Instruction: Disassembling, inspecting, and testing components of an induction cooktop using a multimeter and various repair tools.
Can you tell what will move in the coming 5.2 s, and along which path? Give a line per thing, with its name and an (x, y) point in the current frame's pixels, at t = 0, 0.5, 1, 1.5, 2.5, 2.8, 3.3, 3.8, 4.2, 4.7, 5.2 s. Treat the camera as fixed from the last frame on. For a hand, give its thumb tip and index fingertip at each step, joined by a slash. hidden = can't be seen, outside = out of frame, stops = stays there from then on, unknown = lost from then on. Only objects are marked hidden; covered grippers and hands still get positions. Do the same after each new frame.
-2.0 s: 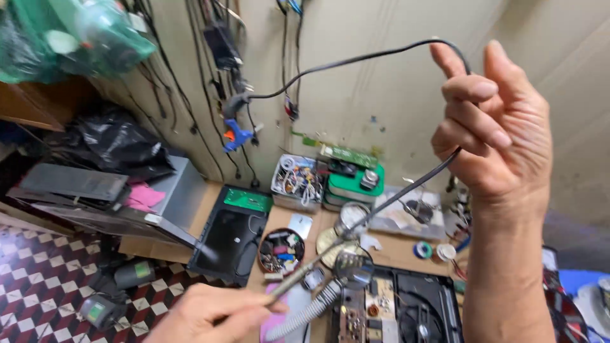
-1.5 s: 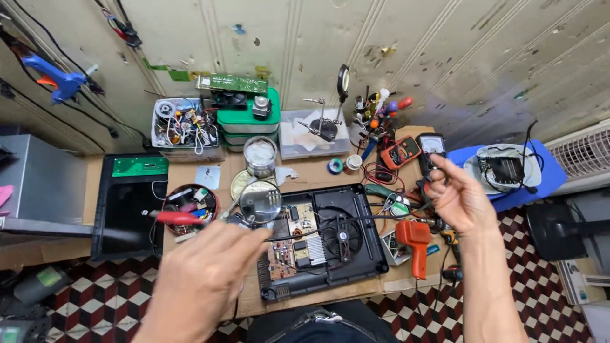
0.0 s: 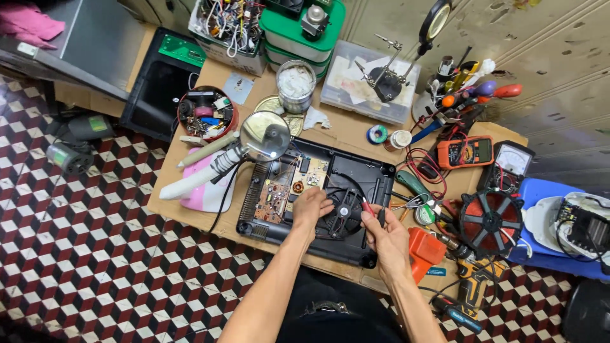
black power cord with alligator clips: (379, 221) (379, 240) (342, 214) (338, 217) (336, 215) (336, 213) (334, 216) (332, 215) (327, 226) (312, 226) (314, 225)
left hand: (324, 192)/(322, 190) (329, 181)/(328, 181) (314, 199)/(312, 194) (314, 203)/(310, 199) (311, 202)/(310, 200) (310, 202)/(310, 200) (311, 204)/(308, 201) (279, 191)/(278, 192) (262, 154)/(267, 155) (266, 201)/(282, 196) (309, 203)/(310, 201)
right hand: (365, 215)/(364, 209) (377, 214)/(371, 213) (337, 213)/(335, 211) (330, 213)/(326, 213) (328, 210)/(323, 211) (330, 208)/(323, 212) (326, 209)/(321, 212) (328, 216)/(325, 208) (323, 226)/(321, 215) (310, 231)/(313, 222) (314, 231)/(314, 218)

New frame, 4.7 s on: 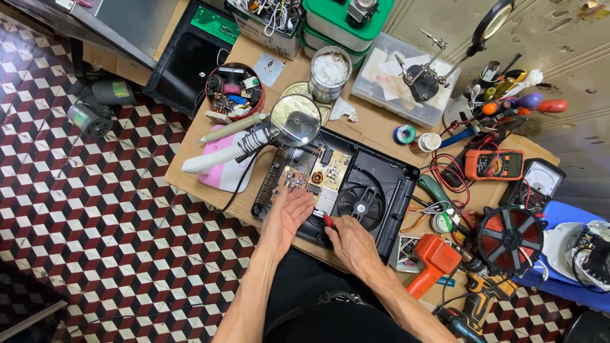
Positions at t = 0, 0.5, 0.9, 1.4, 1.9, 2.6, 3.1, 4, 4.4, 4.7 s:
black power cord with alligator clips: (330, 225) (330, 223) (339, 208) (337, 211) (336, 213) (335, 212) (335, 213) (335, 212) (336, 210) (342, 203)
left hand: (288, 194)/(303, 191) (328, 201)/(328, 199) (323, 202)/(327, 199) (318, 201)/(321, 196) (319, 202)/(320, 197) (319, 202)/(322, 199) (318, 201)/(323, 200) (321, 201)/(328, 199) (319, 198)/(325, 197) (315, 209)/(319, 202)
right hand: (327, 230)/(331, 221) (330, 230)/(331, 217) (335, 216)/(336, 211) (332, 217)/(337, 206) (331, 217)/(336, 211) (331, 217)/(334, 210) (332, 216)/(335, 209) (331, 215)/(332, 207) (332, 216)/(336, 207) (337, 208)/(341, 201)

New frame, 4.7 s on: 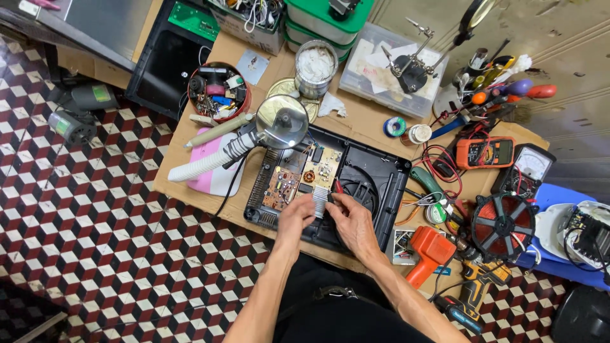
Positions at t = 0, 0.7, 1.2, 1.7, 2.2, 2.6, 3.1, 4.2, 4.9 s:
black power cord with alligator clips: (334, 198) (369, 215) (372, 236) (427, 252) (462, 266) (490, 277) (470, 270) (474, 272) (458, 264)
orange digital multimeter: (485, 152) (485, 152) (485, 152) (485, 152) (485, 152) (485, 152) (485, 152) (490, 153) (449, 211)
left hand: (307, 205)/(312, 197) (354, 154)/(353, 158) (348, 161)/(338, 153) (342, 216)/(338, 207) (389, 247)/(379, 240) (504, 275)/(488, 267) (488, 253)/(483, 250) (485, 166)/(513, 140) (458, 230)/(469, 200)
right hand: (328, 206)/(333, 197) (389, 260)/(395, 250) (388, 318)/(389, 311) (481, 234)/(473, 249) (489, 253)/(479, 254) (487, 285)/(482, 278) (536, 277)/(523, 273) (543, 226)/(538, 222) (504, 182)/(499, 181)

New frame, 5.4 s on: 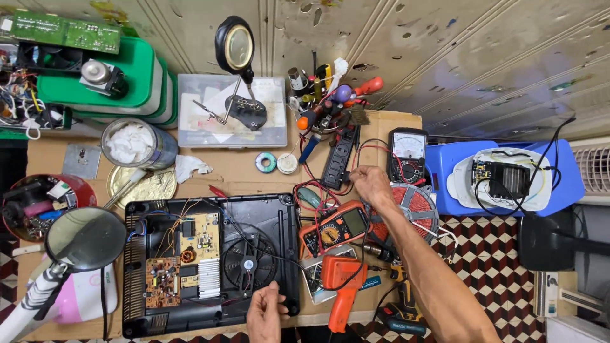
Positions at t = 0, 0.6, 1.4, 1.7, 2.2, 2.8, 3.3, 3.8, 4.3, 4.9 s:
black power cord with alligator clips: (329, 288) (325, 289) (313, 272) (323, 270) (323, 280) (319, 268) (315, 266) (317, 268) (315, 269) (320, 271)
left hand: (276, 286)/(278, 291) (297, 293)/(298, 293) (289, 308)/(289, 309) (293, 304)/(294, 302) (304, 271)/(290, 264) (297, 267)/(297, 262) (295, 270)/(294, 270) (293, 272)/(293, 275) (292, 273)/(291, 277) (297, 272)/(297, 274)
right hand: (353, 175)/(353, 175) (340, 175)/(344, 175) (332, 170)/(340, 161) (335, 175)/(341, 162) (336, 183)/(345, 173) (335, 181)/(344, 170) (334, 180)/(343, 168) (336, 177)/(344, 166) (338, 175)/(346, 165) (342, 179)/(353, 168)

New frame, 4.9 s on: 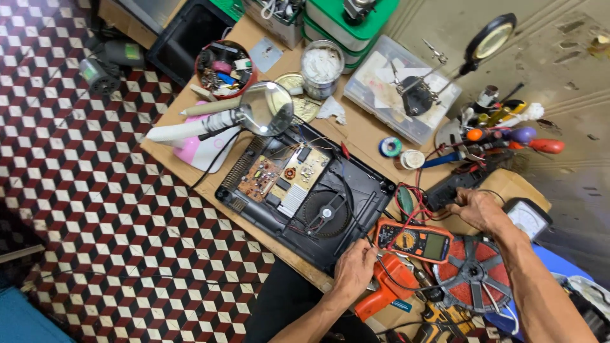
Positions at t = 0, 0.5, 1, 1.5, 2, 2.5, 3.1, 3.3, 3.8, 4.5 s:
right hand: (447, 208)/(462, 206) (442, 208)/(462, 208) (441, 207)/(460, 208) (435, 205)/(449, 205) (436, 204)/(447, 201) (436, 205)/(449, 198) (435, 204)/(448, 199) (435, 204)/(448, 198) stops

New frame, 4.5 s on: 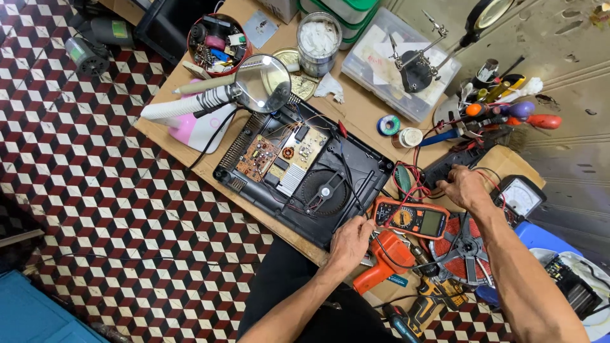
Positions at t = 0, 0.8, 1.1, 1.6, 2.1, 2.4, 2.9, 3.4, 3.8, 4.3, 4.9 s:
black power cord with alligator clips: (379, 244) (380, 241) (379, 241) (382, 242) (382, 242) (382, 242) (382, 241) (382, 241) (387, 243) (389, 237) (377, 181)
left hand: (370, 222)/(365, 227) (371, 221)/(366, 227) (369, 223)/(364, 226) (370, 222)/(365, 226) (369, 221)/(364, 226) (369, 221)/(364, 226) (369, 221)/(364, 228) (367, 222)/(363, 229) (375, 219)/(372, 225) (378, 205)/(376, 204) (202, 171)/(199, 165)
right hand: (439, 184)/(451, 174) (439, 183)/(451, 178) (438, 182)/(451, 174) (440, 183)/(453, 180) (441, 183)/(453, 181) (441, 182)/(453, 181) (442, 183)/(454, 175) (447, 181)/(459, 176) (456, 178)/(467, 181) (479, 204)/(504, 186) (366, 236)/(373, 218)

